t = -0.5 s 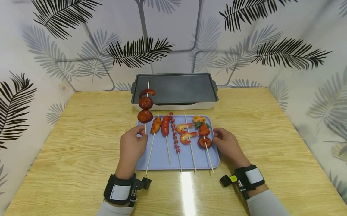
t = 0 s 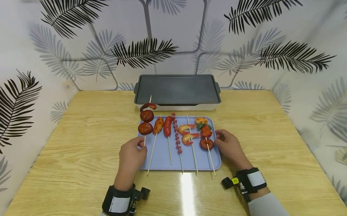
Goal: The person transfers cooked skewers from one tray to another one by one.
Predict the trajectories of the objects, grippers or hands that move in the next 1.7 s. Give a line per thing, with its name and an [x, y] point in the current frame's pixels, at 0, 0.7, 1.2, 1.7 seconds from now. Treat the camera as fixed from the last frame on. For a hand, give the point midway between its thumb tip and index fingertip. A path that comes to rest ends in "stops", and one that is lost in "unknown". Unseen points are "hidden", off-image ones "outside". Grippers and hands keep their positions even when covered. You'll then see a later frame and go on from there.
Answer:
brown mushroom skewer: [146, 122] [145, 135] stops
left hand: [148, 141] [145, 152] stops

